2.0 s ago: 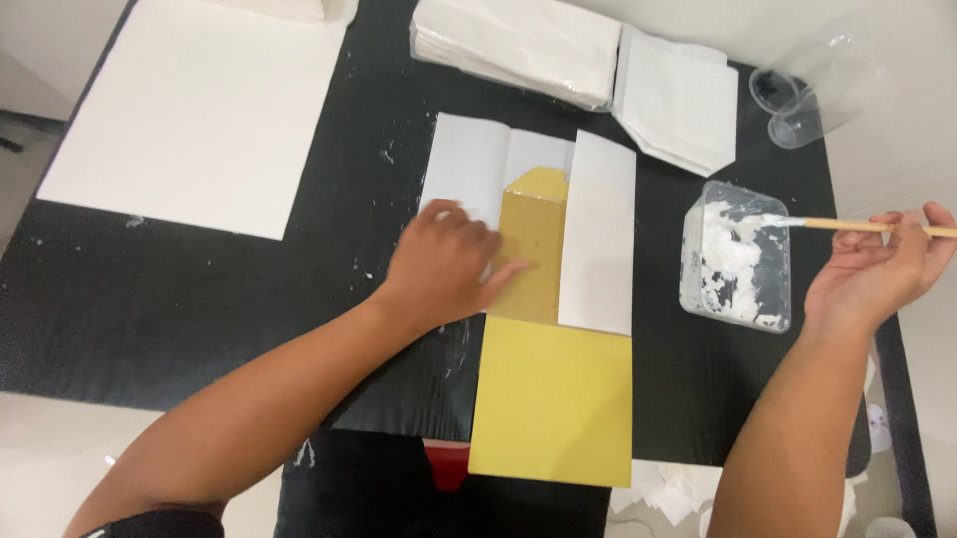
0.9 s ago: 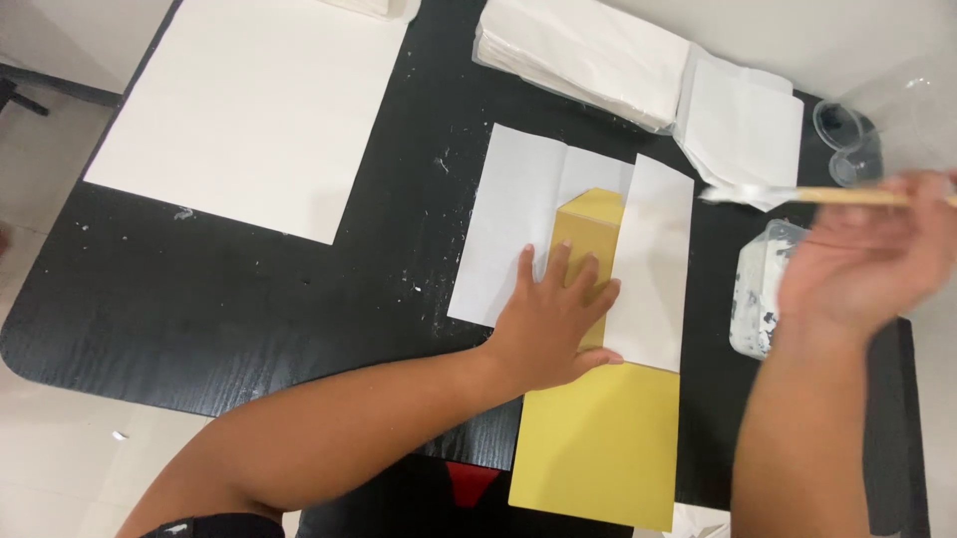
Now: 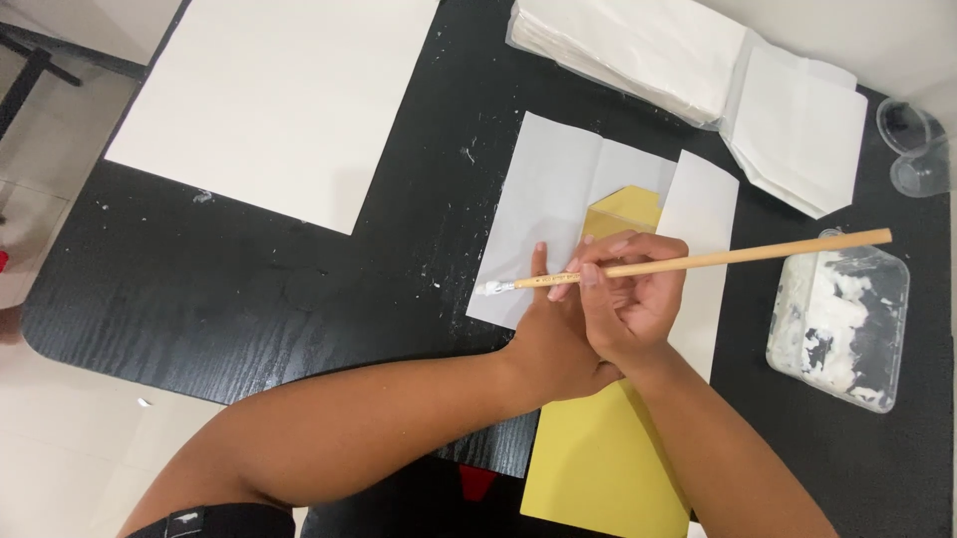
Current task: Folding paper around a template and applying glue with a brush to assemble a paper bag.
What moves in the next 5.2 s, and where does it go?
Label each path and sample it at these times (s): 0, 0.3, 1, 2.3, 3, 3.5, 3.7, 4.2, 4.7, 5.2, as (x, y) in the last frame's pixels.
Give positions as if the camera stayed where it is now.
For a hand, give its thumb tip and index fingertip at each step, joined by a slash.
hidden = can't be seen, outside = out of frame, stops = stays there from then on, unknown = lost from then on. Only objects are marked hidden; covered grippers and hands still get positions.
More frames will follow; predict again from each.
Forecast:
wooden-handled glue brush: (688, 262) (683, 274) (671, 283) (668, 258) (626, 177) (660, 162) (637, 167) (670, 157) (639, 165) (661, 140)
right hand: (579, 270)/(614, 251) (571, 278)/(603, 262) (563, 288)/(590, 267) (570, 275)/(598, 250) (538, 221)/(550, 184) (566, 202)/(579, 164) (557, 212)/(563, 169) (581, 199)/(598, 156) (559, 210)/(570, 167) (578, 173)/(591, 140)

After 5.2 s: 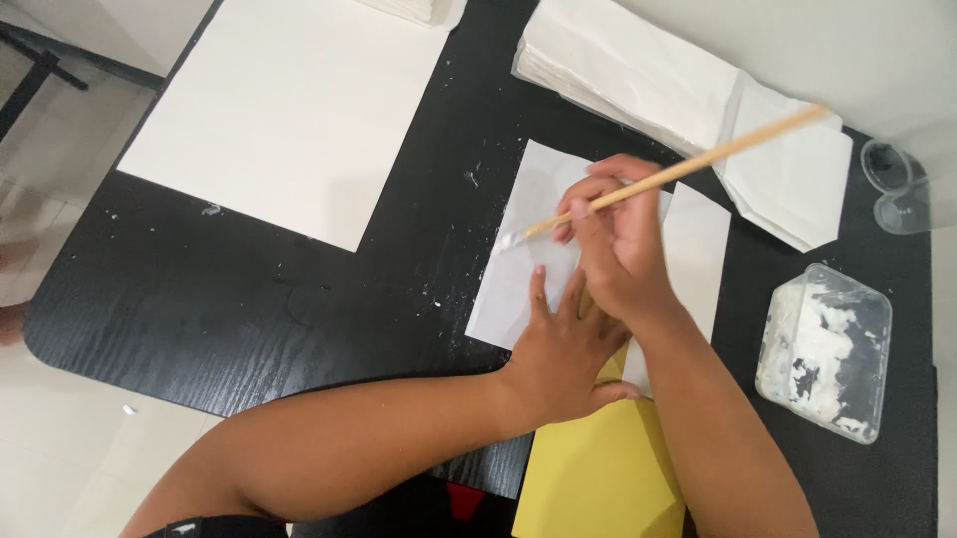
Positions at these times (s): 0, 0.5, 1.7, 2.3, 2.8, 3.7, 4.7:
wooden-handled glue brush: (662, 176) (674, 185) (684, 179) (684, 175) (673, 166) (678, 177) (633, 90)
right hand: (584, 204)/(597, 173) (586, 205)/(601, 175) (596, 192)/(616, 165) (601, 188)/(624, 155) (594, 195)/(612, 163) (598, 185)/(615, 162) (562, 124)/(584, 123)

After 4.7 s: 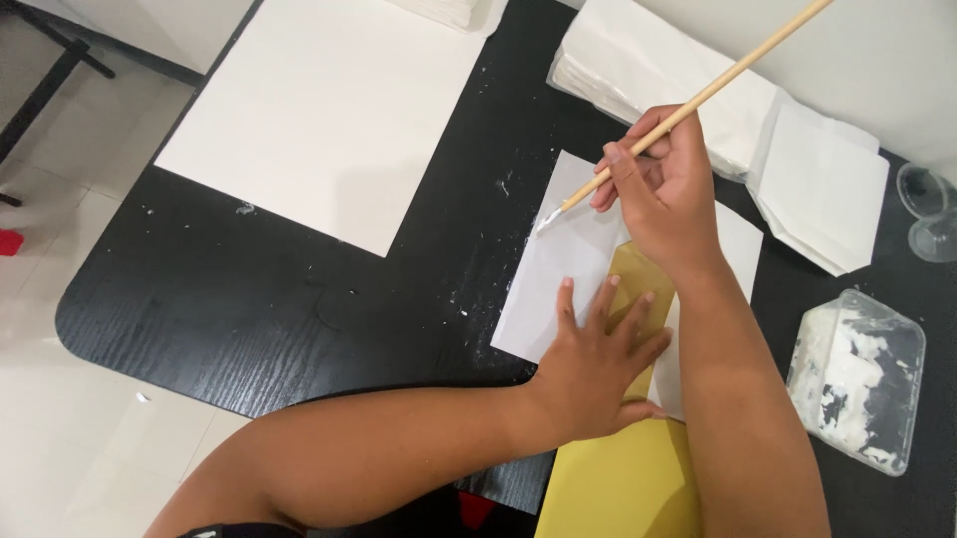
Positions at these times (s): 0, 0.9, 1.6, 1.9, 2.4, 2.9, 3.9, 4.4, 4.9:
wooden-handled glue brush: (685, 111) (709, 125) (723, 132) (691, 122) (727, 130) (734, 115) (740, 127) (754, 131) (739, 130)
right hand: (608, 141)/(630, 140) (609, 160)/(629, 153) (627, 151)/(646, 146) (619, 158)/(635, 148) (641, 149)/(656, 140) (651, 129)/(665, 128) (658, 125)/(672, 129) (671, 124)/(687, 127) (665, 128)/(681, 130)

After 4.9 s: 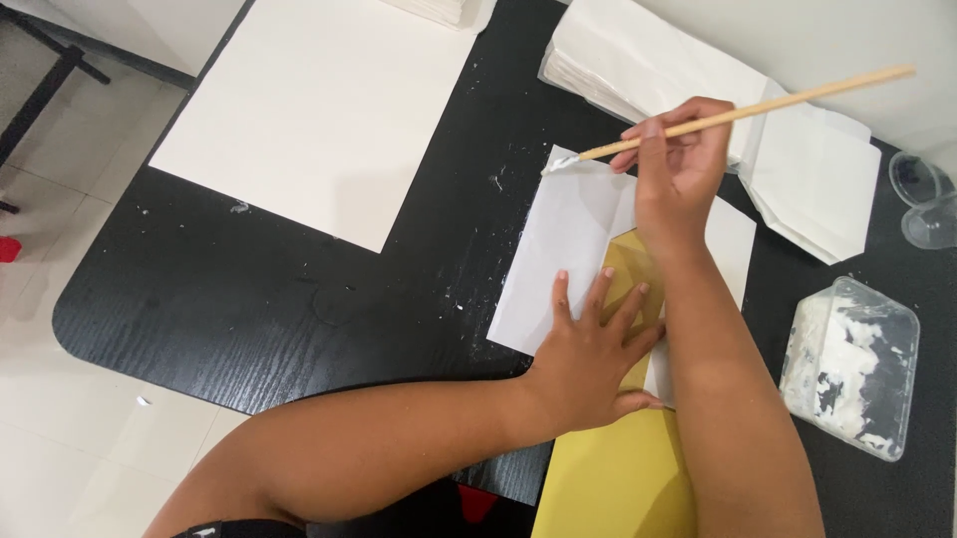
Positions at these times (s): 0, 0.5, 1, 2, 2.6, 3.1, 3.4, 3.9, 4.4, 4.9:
wooden-handled glue brush: (727, 118) (725, 116) (716, 133) (696, 136) (621, 199) (695, 111) (705, 101) (706, 108) (887, 108) outside
right hand: (654, 118)/(669, 119) (649, 117)/(663, 119) (633, 146)/(650, 142) (603, 159)/(616, 155) (540, 242)/(518, 238) (612, 137)/(630, 121) (628, 118)/(644, 112) (626, 119)/(639, 120) (937, 71)/outside outside

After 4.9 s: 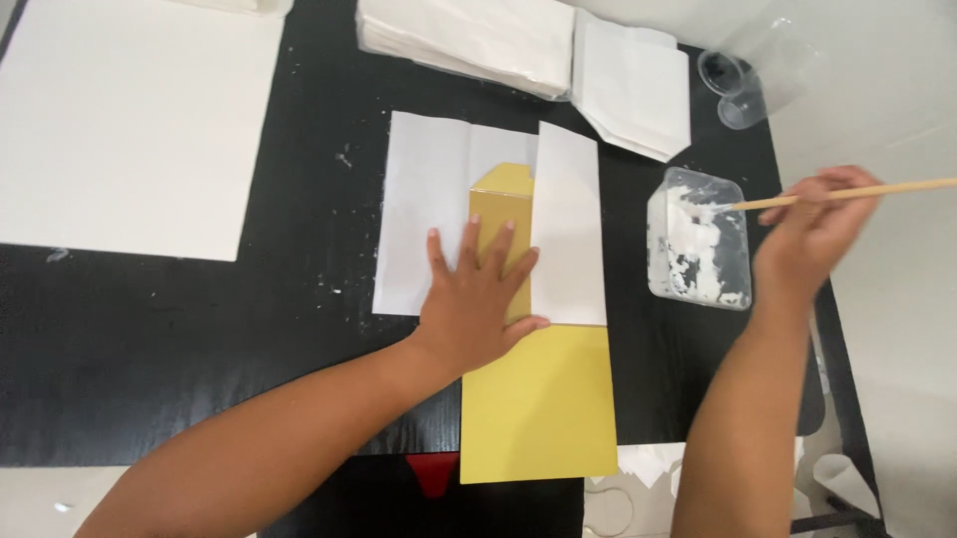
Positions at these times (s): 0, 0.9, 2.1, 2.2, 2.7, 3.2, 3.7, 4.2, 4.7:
wooden-handled glue brush: (837, 194) (843, 222) (459, 63) (443, 65) (452, 43) (460, 19) (450, 53) (482, 60) (487, 215)
left hand: (547, 324)/(535, 249) (548, 323)/(534, 251) (546, 320)/(532, 251) (546, 321)/(530, 248) (543, 320)/(529, 251) (542, 319)/(529, 251) (542, 320)/(529, 252) (540, 319)/(525, 251) (540, 310)/(519, 262)
right hand: (824, 184)/(824, 179) (873, 207)/(868, 201) (418, 57)/(434, 69) (408, 56)/(420, 64) (411, 44)/(420, 51) (406, 39)/(411, 42) (407, 61)/(414, 63) (400, 91)/(407, 90) (394, 262)/(391, 254)

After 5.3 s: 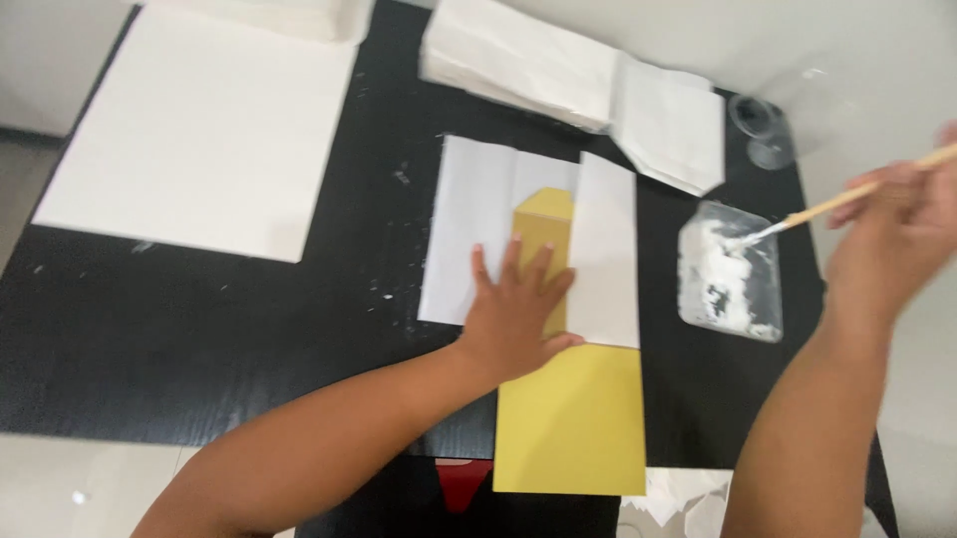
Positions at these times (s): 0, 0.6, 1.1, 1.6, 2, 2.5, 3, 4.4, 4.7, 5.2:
wooden-handled glue brush: (852, 194) (771, 232) stops
creased white paper sheet: (532, 241) (532, 241) (532, 241) (532, 241) (528, 240) (533, 242) (532, 240) (564, 253) (581, 252) (585, 256)
left hand: (585, 342)/(572, 270) (593, 344)/(574, 277) (592, 342)/(576, 275) (568, 260)/(544, 223) (510, 154)/(499, 137) (484, 151)/(489, 146) (495, 173)/(454, 131) (546, 349)/(481, 247) (542, 326)/(511, 243) (563, 323)/(551, 247)
right hand: (912, 162)/(951, 126) (757, 227)/(822, 206) (596, 230)/(589, 195) (585, 232)/(584, 198) (588, 231)/(582, 198) (592, 234)/(586, 197) (591, 233)/(584, 199) (590, 235)/(585, 199) (601, 245)/(590, 197) (610, 253)/(606, 194)

